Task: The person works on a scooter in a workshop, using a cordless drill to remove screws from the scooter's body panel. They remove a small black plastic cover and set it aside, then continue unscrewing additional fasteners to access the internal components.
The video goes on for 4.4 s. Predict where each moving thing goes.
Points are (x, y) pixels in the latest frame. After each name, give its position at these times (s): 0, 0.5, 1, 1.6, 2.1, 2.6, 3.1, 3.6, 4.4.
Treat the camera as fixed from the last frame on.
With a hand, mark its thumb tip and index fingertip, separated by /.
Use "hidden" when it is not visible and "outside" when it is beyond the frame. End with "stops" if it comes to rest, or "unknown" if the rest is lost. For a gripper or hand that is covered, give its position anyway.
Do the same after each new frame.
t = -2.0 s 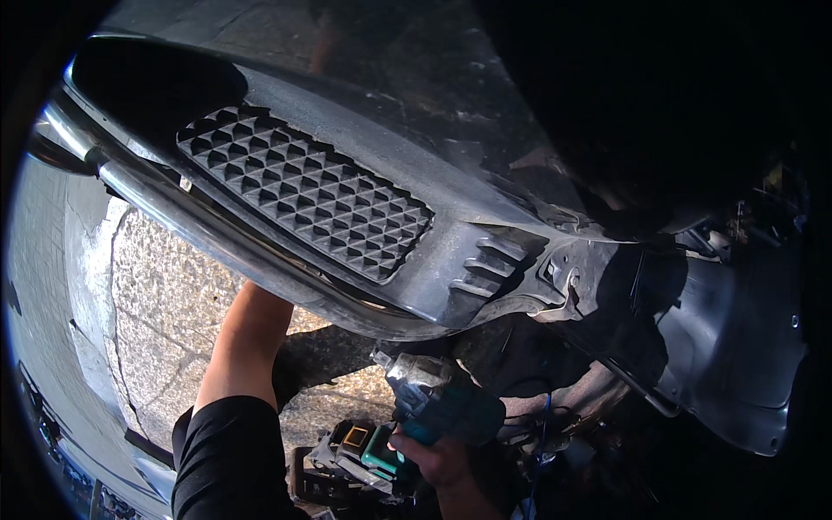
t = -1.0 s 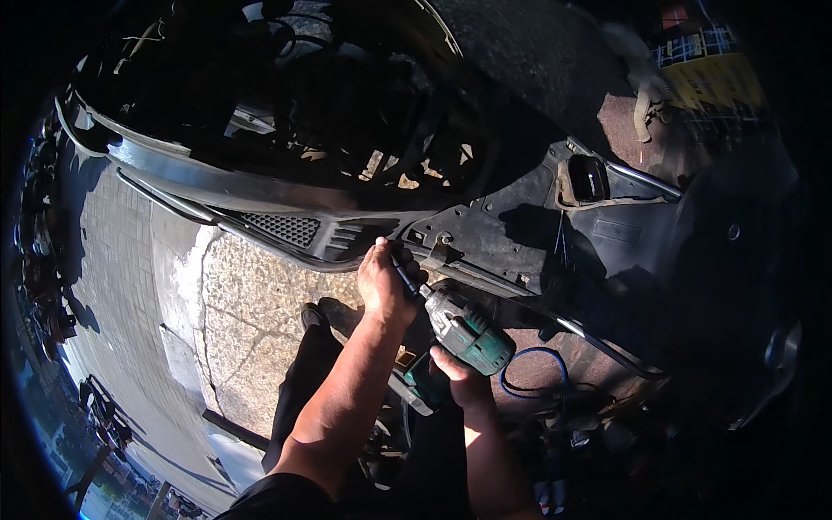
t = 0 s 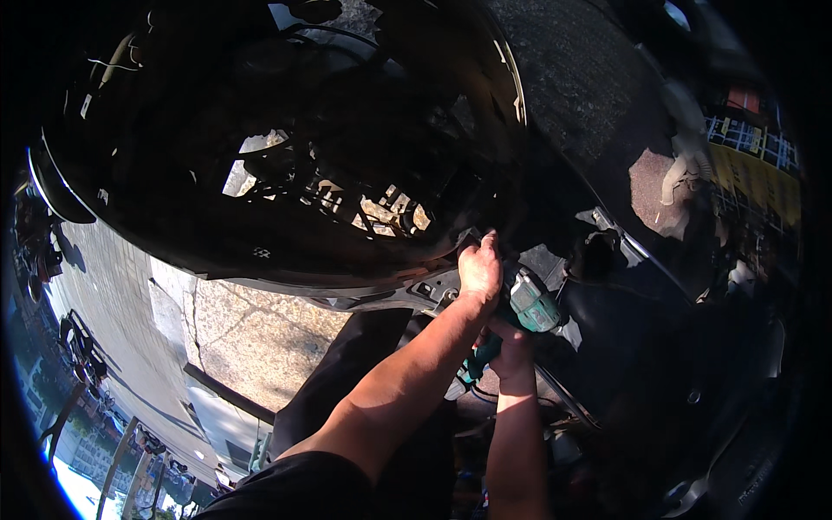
teal cordless impact wrench: (525, 304) (524, 274) (514, 278) (588, 338) (608, 323) (527, 252) (526, 250) (527, 249) (571, 290)
long metal socket bit: (477, 285) (475, 258) (473, 234) (587, 290) (609, 277) (478, 203) (488, 210) (486, 208) (541, 237)
left hand: (490, 230)/(493, 250) (489, 233)/(481, 223) (446, 206)/(461, 198) (579, 252)/(581, 263) (601, 248)/(606, 257) (483, 194)/(483, 199) (464, 193)/(474, 187) (458, 194)/(473, 181) (519, 216)/(531, 215)
right hand: (490, 318)/(486, 322) (489, 295)/(487, 298) (480, 298)/(481, 288) (557, 337)/(557, 335) (579, 321)/(577, 317) (498, 268)/(498, 275) (496, 268)/(492, 277) (501, 268)/(496, 277) (537, 303)/(532, 306)

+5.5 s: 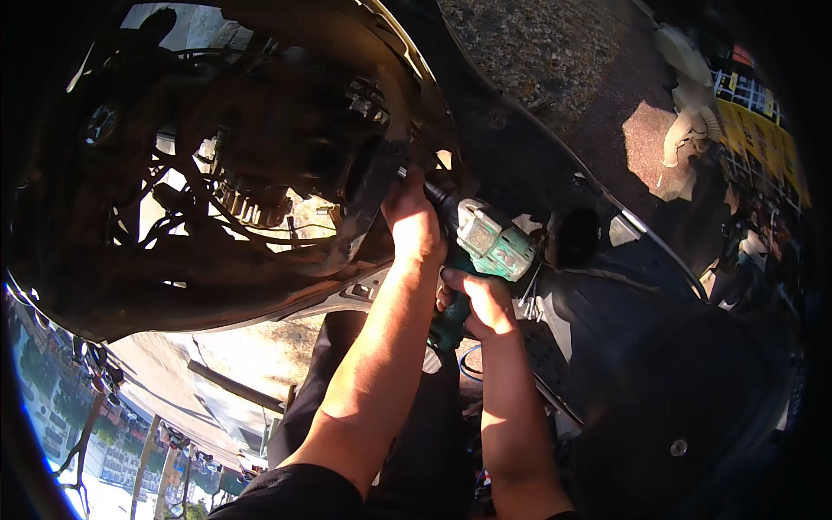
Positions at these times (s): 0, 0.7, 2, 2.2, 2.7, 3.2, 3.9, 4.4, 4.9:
teal cordless impact wrench: (490, 243) (496, 238) (502, 218) (502, 222) (502, 230) (591, 333) (484, 282) (461, 270) (462, 265)
long metal socket bit: (432, 191) (436, 188) (435, 180) (437, 181) (435, 184) (590, 276) (429, 226) (410, 221) (408, 218)
left hand: (412, 166)/(422, 164) (392, 165)/(404, 152) (377, 172)/(393, 158) (380, 172)/(396, 159) (385, 171)/(398, 159) (585, 246)/(592, 254) (429, 206)/(430, 200) (394, 203)/(408, 194) (376, 197)/(394, 182)
right hand: (447, 272)/(442, 288) (452, 269)/(446, 274) (470, 262)/(464, 262) (472, 260)/(465, 263) (467, 268)/(463, 274) (552, 342)/(552, 328) (439, 303)/(438, 306) (417, 290)/(419, 288) (422, 293)/(420, 287)

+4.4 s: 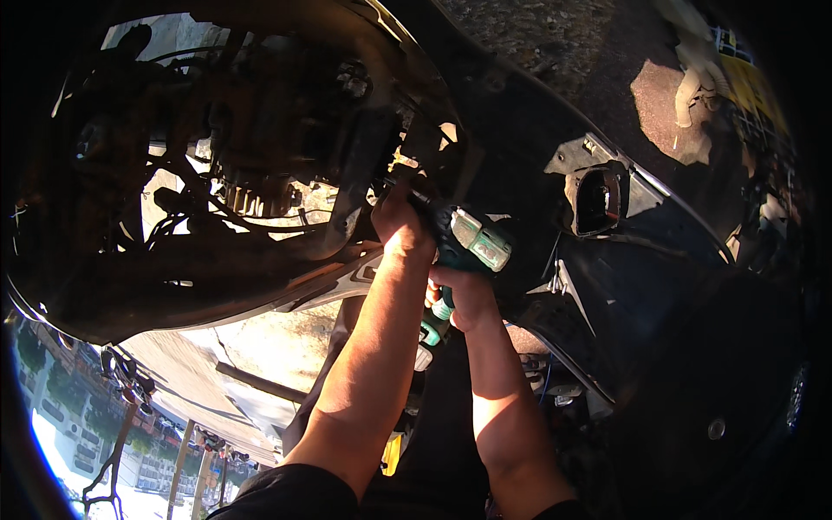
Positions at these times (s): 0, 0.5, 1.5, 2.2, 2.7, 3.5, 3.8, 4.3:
teal cordless impact wrench: (473, 243) (474, 237) (599, 310) (507, 262) (489, 280) stops
long metal socket bit: (417, 198) (414, 194) (596, 250) (489, 220) (489, 220) (488, 221) (488, 221) hidden
left hand: (399, 181)/(413, 170) (379, 177)/(396, 159) (593, 219)/(598, 224) (472, 245)/(447, 226) (403, 315)/(391, 294) (398, 324)/(394, 308) (410, 318)/(405, 302) (411, 322)/(408, 305)
right hand: (430, 268)/(432, 266) (436, 271)/(433, 265) (556, 313)/(560, 297) (493, 264)/(503, 264) (390, 147)/(396, 129) (560, 201)/(569, 190) (538, 207)/(550, 192) (468, 194)/(474, 184)

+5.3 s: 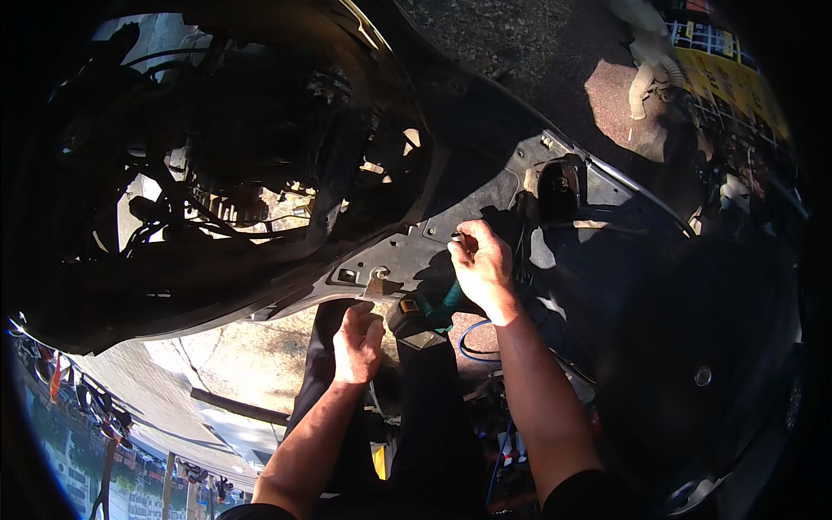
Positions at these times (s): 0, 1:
right hand: (455, 243)/(461, 229) (409, 193)/(416, 167)

